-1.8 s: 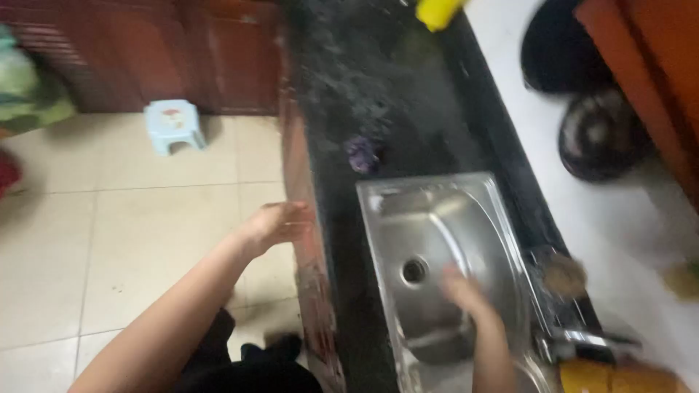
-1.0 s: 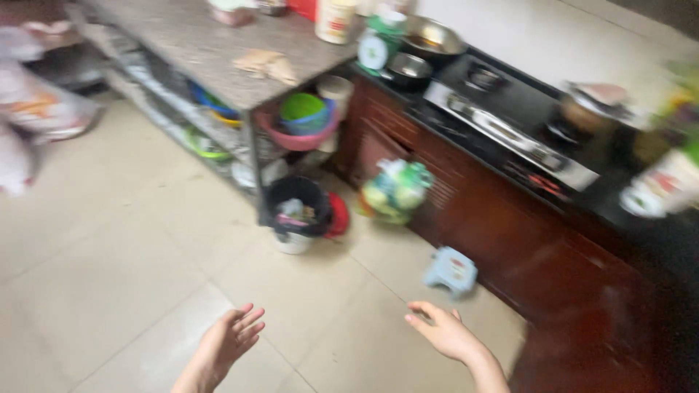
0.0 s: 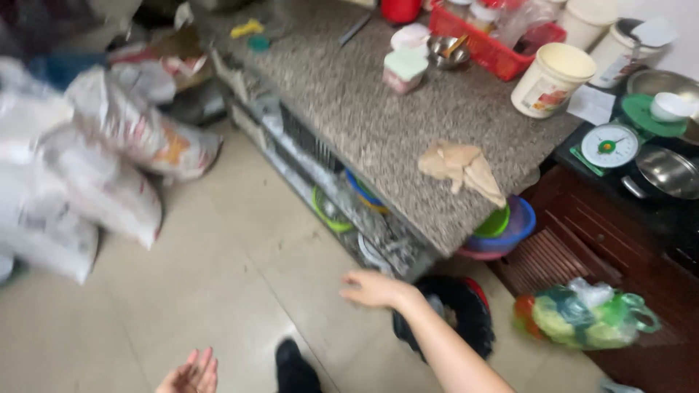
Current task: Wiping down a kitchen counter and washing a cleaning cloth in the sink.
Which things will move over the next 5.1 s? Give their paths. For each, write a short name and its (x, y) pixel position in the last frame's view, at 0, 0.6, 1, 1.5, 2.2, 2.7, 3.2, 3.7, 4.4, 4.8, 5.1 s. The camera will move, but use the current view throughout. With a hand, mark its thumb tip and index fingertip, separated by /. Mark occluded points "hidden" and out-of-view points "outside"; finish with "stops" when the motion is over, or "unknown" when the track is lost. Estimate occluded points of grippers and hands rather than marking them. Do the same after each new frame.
round white lid with label: (411, 39) (411, 39) (411, 39) (411, 39) (417, 53) (401, 50) outside (476, 26) (574, 66) stops
left hand: (187, 368)/(197, 354) (285, 114)/(294, 118) (317, 62)/(324, 68) (334, 44)/(337, 29) (332, 49)/(336, 44) (331, 42)/(336, 44) (333, 46)/(336, 40) (415, 6)/(421, 1) (572, 63)/(578, 42) (577, 68)/(585, 51) (579, 64)/(587, 53)
right hand: (342, 294)/(342, 280) (378, 168)/(378, 168) (368, 84)/(367, 86) (368, 45)/(369, 50) (422, 67)/(424, 77) (415, 57)/(416, 67) outside (500, 34)/(505, 39) (605, 79)/(607, 81) (597, 78)/(609, 66) (590, 68)/(607, 66)

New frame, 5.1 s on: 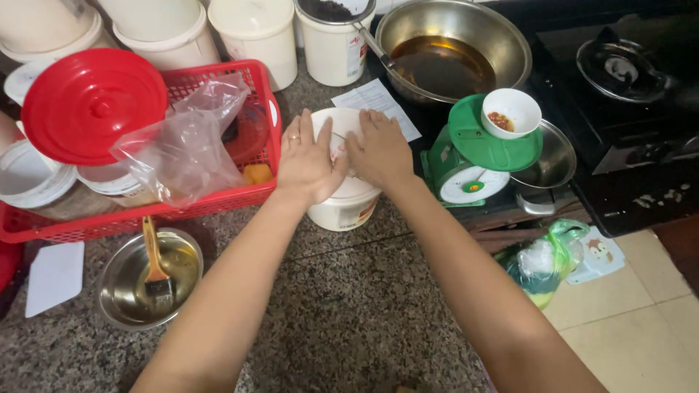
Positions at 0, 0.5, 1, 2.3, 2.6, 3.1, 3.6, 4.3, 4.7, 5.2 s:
cream plastic tub with label: (343, 203) (343, 203) (342, 190) outside stops
left hand: (345, 158)/(328, 122) (342, 155)/(311, 118) (310, 257)/(277, 227) (290, 345)/(269, 271) (300, 342)/(281, 297) outside outside outside outside outside
right hand: (354, 138)/(366, 111) (348, 137)/(364, 112) (387, 146)/(379, 163) (364, 299)/(353, 300) (390, 379)/(381, 369) outside outside outside outside outside

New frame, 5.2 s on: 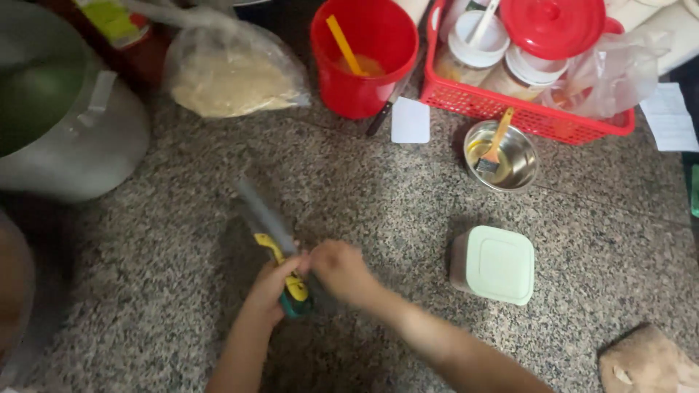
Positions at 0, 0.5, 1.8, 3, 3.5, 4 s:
teal-handled scissors: (295, 302) (289, 318) (282, 324) (270, 364) outside outside
yellow-handled metal scraper: (271, 249) (277, 247) (269, 256) (239, 310) outside outside
gray rolling rod: (273, 227) (285, 262) (281, 265) (268, 312) outside outside
dark-handled knife: (388, 107) (394, 100) (301, 285) (293, 327) outside hidden
white plastic dough scraper: (411, 120) (411, 120) (400, 118) (363, 221) outside outside
left hand: (299, 252)/(300, 247) (300, 260)/(299, 264) (298, 272)/(302, 266) (290, 310)/(300, 307) outside outside
right hand: (315, 254)/(311, 259) (373, 120)/(393, 113) (396, 138)/(414, 130) (376, 240)/(385, 237) outside outside

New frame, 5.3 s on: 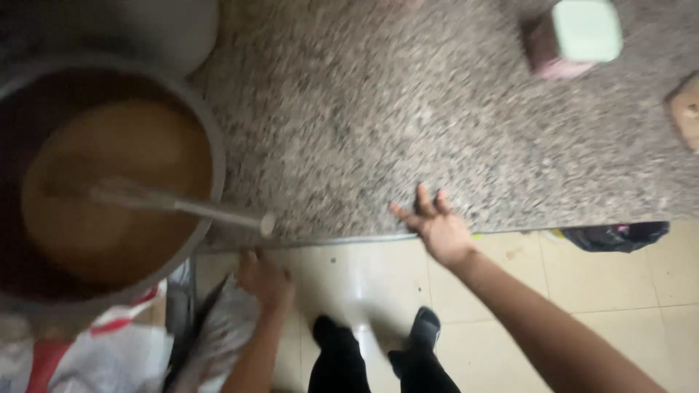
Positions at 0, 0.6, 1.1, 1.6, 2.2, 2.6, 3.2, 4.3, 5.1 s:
beige cleaning cloth: (687, 111) (687, 111) (687, 111) (687, 111) (687, 111) (687, 111) (687, 111) (674, 131) (397, 160)
square container with mint lid: (579, 36) (579, 36) (570, 34) (561, 32) outside outside stops
left hand: (282, 268)/(255, 249) (399, 138)/(370, 107) (408, 94)/(369, 49) (397, 84)/(367, 38) (395, 88)/(360, 43) (386, 98)/(347, 56) (359, 103)/(321, 75) (432, 94)/(415, 75) (428, 201)/(418, 184)
right hand: (417, 225)/(395, 203) (464, 191)/(444, 159) (561, 44)/outside (551, 50)/outside outside outside outside (674, 126)/outside (411, 206)/(395, 182)

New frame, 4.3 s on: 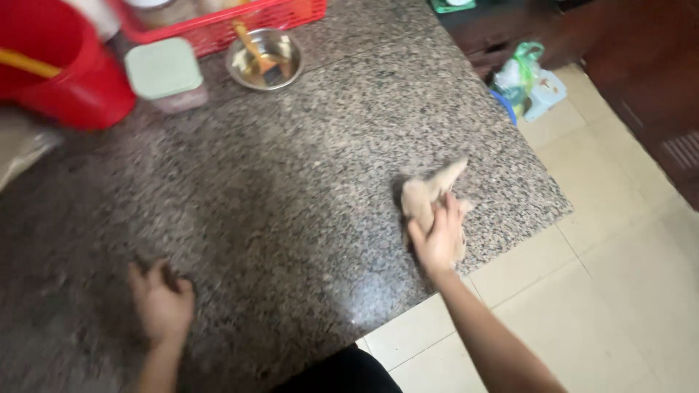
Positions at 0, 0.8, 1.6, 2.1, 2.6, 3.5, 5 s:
beige cleaning cloth: (431, 205) outside (592, 150) (214, 364) (155, 274) (115, 305) (347, 165)
left hand: (181, 277)/(155, 266) outside (264, 297)/(246, 287) outside outside (152, 329)/(61, 313) (146, 350)/(100, 332)
right hand: (412, 221)/(433, 204) outside (583, 158)/(606, 141) outside (126, 292)/(137, 264) (121, 310)/(112, 298) (316, 176)/(334, 156)

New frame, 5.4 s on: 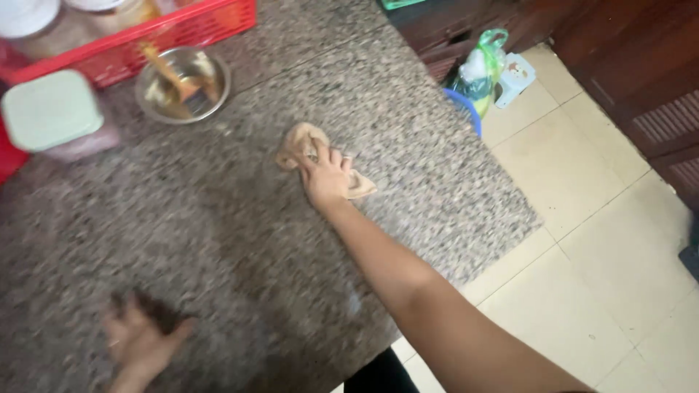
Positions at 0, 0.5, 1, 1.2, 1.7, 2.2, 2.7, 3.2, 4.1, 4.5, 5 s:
beige cleaning cloth: (317, 158) (573, 146) (314, 128) (351, 72) (528, 173) (459, 243) (658, 250) outside outside outside outside
left hand: (189, 321)/(121, 297) (329, 227)/(259, 184) (329, 231)/(259, 184) (328, 229)/(259, 185) (329, 225)/(260, 179) (324, 267)/(299, 244) (490, 280)/(494, 267) outside outside outside outside
right hand: (302, 170)/(295, 152) (565, 153)/(568, 141) (302, 147)/(288, 135) (352, 83)/(358, 62) (521, 183)/(523, 164) (453, 265)/(451, 245) (691, 251)/(680, 238) outside outside outside outside

